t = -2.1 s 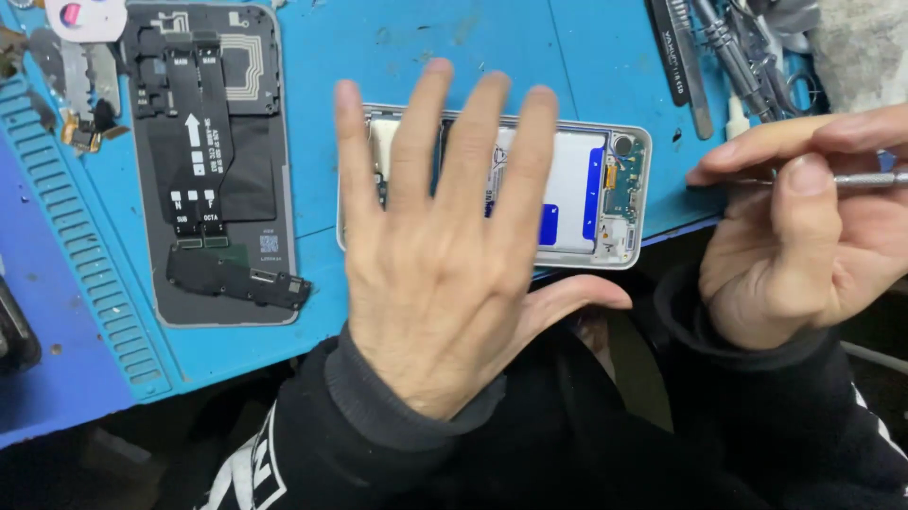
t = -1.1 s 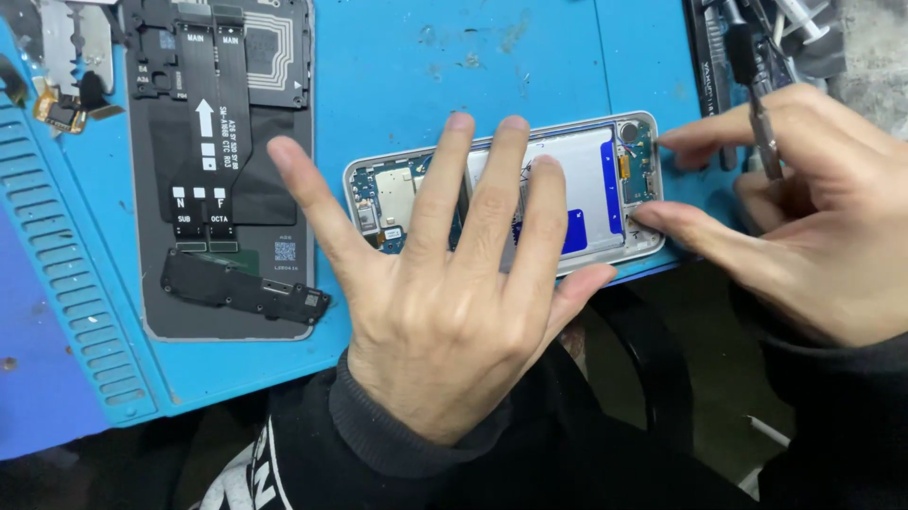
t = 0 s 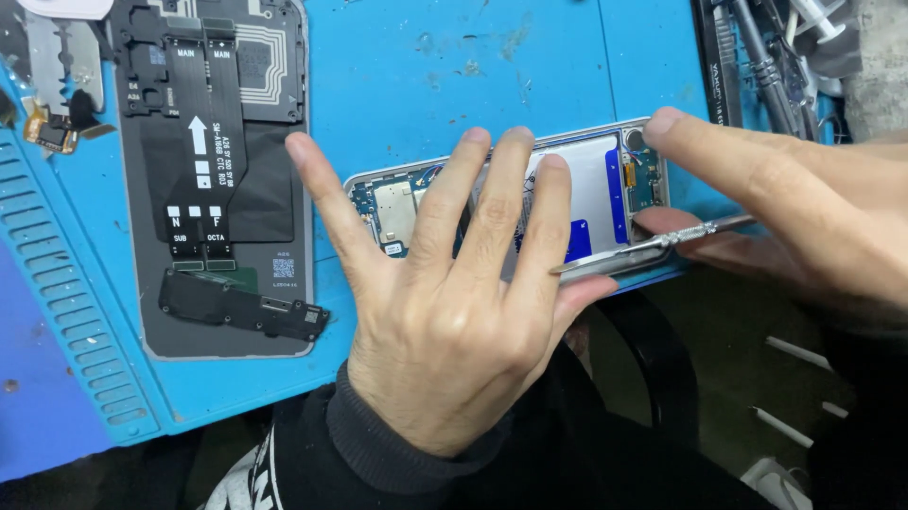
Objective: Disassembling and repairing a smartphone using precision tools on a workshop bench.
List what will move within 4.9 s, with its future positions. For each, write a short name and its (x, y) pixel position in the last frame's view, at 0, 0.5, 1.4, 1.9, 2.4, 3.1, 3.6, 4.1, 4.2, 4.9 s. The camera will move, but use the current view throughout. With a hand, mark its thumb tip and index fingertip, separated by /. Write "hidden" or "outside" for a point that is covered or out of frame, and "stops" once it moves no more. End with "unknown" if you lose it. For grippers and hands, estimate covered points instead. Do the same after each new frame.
opened smartphone with exposed battery: (508, 213) (508, 214) (522, 217) (546, 216) stops
silver metal pry tool: (681, 237) (662, 246) (844, 266) (820, 324) (797, 325) (780, 350) (725, 341) (724, 338) (723, 339) (814, 367)
left hand: (619, 286)/(549, 168) (613, 281)/(547, 164) (621, 294)/(561, 176) (638, 285)/(569, 176) stops
right hand: (677, 221)/(653, 126) (678, 208)/(644, 143) (801, 237)/(799, 220) (725, 264)/(750, 263) (722, 331)/(725, 279) (705, 329)/(704, 283) (684, 301)/(687, 292) (674, 307)/(687, 286) (675, 308)/(685, 284) (694, 292)/(733, 270)

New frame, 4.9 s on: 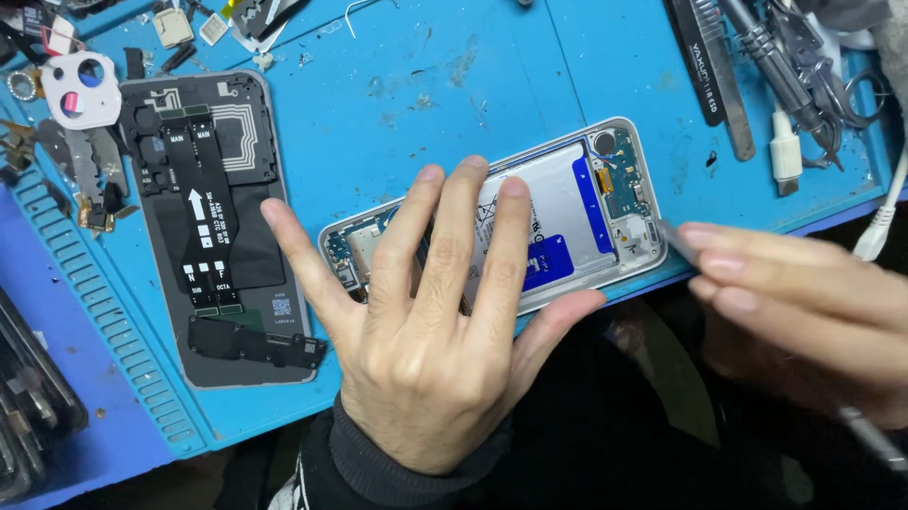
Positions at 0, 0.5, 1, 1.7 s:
opened smartphone with exposed battery: (492, 231) (475, 248) (471, 270) (478, 309)
silver metal pry tool: (809, 375) (790, 164) (697, 154) (697, 154)
left hand: (595, 291)/(507, 192) (564, 315)/(490, 207) (562, 323)/(510, 270) (561, 377)/(511, 326)
right hand: (686, 291)/(716, 266) (794, 216)/(812, 133) outside outside

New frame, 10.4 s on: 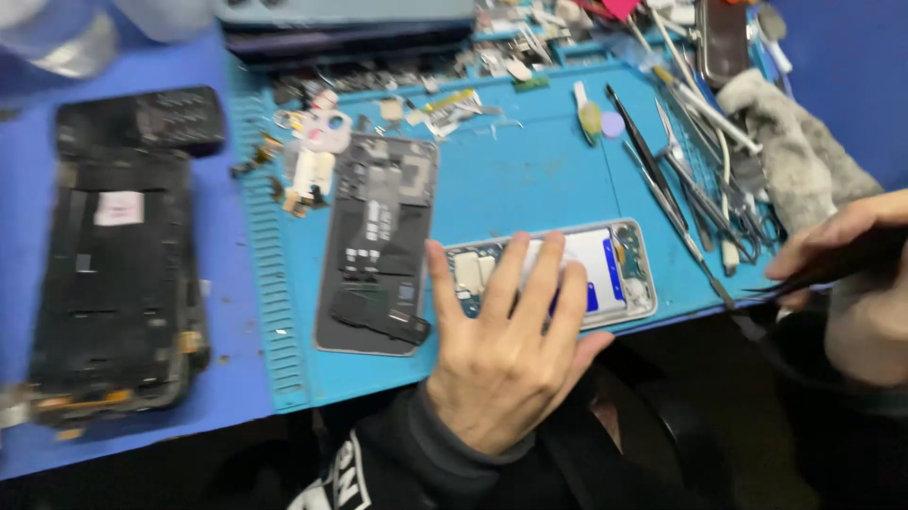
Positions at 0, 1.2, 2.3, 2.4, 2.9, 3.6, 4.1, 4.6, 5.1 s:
dark precision tweezers: hidden (728, 215) (712, 279) (709, 276) (712, 287) (709, 266) (711, 260) (711, 294) (718, 306)
left hand: (598, 343)/(571, 268) (593, 290)/(575, 277) (577, 349)/(596, 337) (576, 345)/(596, 336) (577, 344)/(596, 332) (578, 348)/(595, 337) (579, 352)/(594, 335) (576, 346)/(595, 325) (575, 347)/(593, 325)

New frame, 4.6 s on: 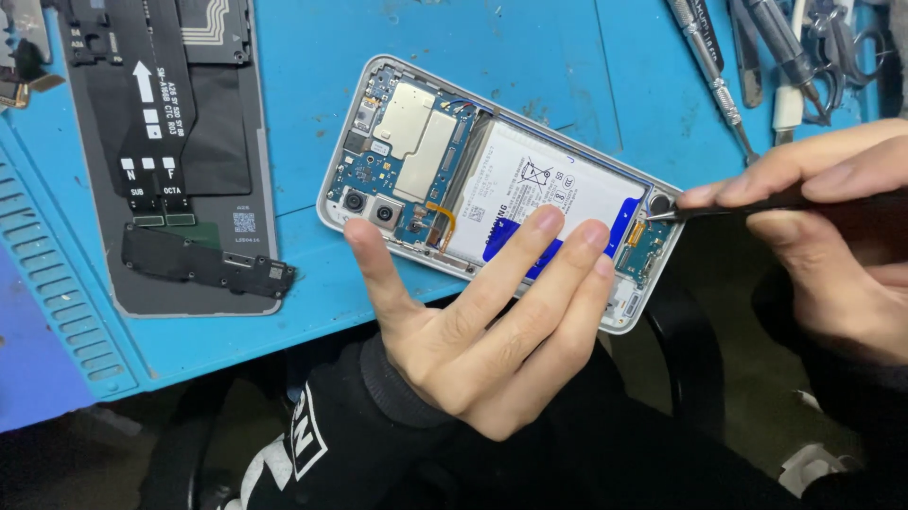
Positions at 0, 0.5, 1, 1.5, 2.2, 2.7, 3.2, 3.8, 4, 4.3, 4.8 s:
opened smartphone with exposed battery: (501, 194) (503, 194) (509, 200) (511, 204) (510, 207) (512, 207) (516, 205) (513, 210) stops
dark precision tweezers: (787, 205) (787, 220) (795, 170) (797, 183) (795, 182) (794, 203) (792, 171) (791, 142) (794, 153) (793, 166) (791, 211)
left hand: (552, 306)/(586, 273) (551, 306)/(583, 272) (563, 307)/(586, 279) (557, 312)/(578, 302) (557, 317)/(578, 301) (556, 314)/(580, 299) (569, 316)/(581, 301) (567, 310)/(587, 303) (566, 320)/(590, 318) (566, 319)/(591, 313) (565, 320)/(590, 306)
right hand: (782, 197)/(798, 168) (761, 221)/(739, 203) (805, 155)/(805, 138) (773, 174)/(797, 189) (774, 179)/(814, 145) (760, 195)/(800, 203) (770, 170)/(788, 177) (766, 159)/(777, 117) (770, 168)/(788, 122) (781, 167)/(801, 124) (774, 198)/(803, 183)

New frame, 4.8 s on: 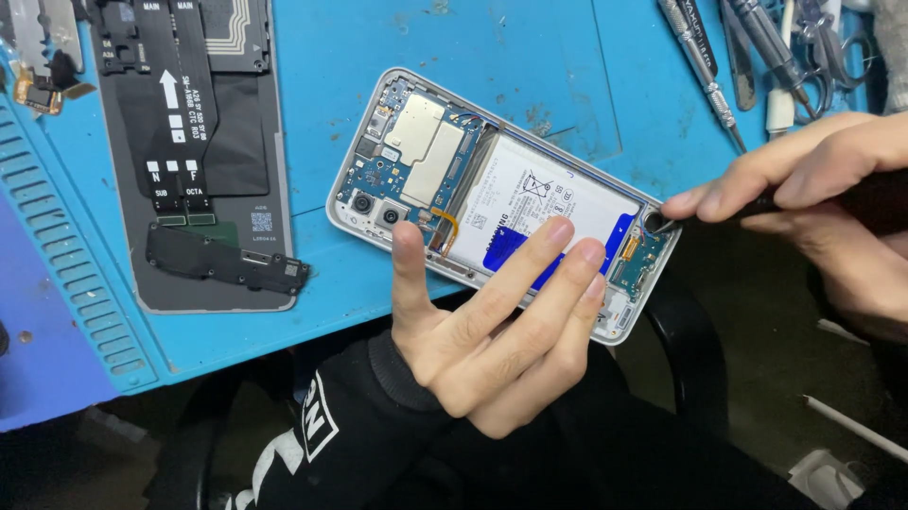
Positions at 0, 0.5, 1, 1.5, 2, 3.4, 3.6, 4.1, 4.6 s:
dark precision tweezers: (785, 198) (778, 168) (777, 144) (776, 133) (777, 181) (772, 130) (774, 134) (775, 205) (768, 234)
right hand: (769, 186)/(795, 170) (758, 166)/(775, 144) (748, 164)/(766, 120) (741, 164)/(755, 123) (759, 180)/(791, 150) (736, 167)/(746, 130) (737, 172)/(748, 133) (757, 197)/(795, 170) (723, 224)/(753, 232)

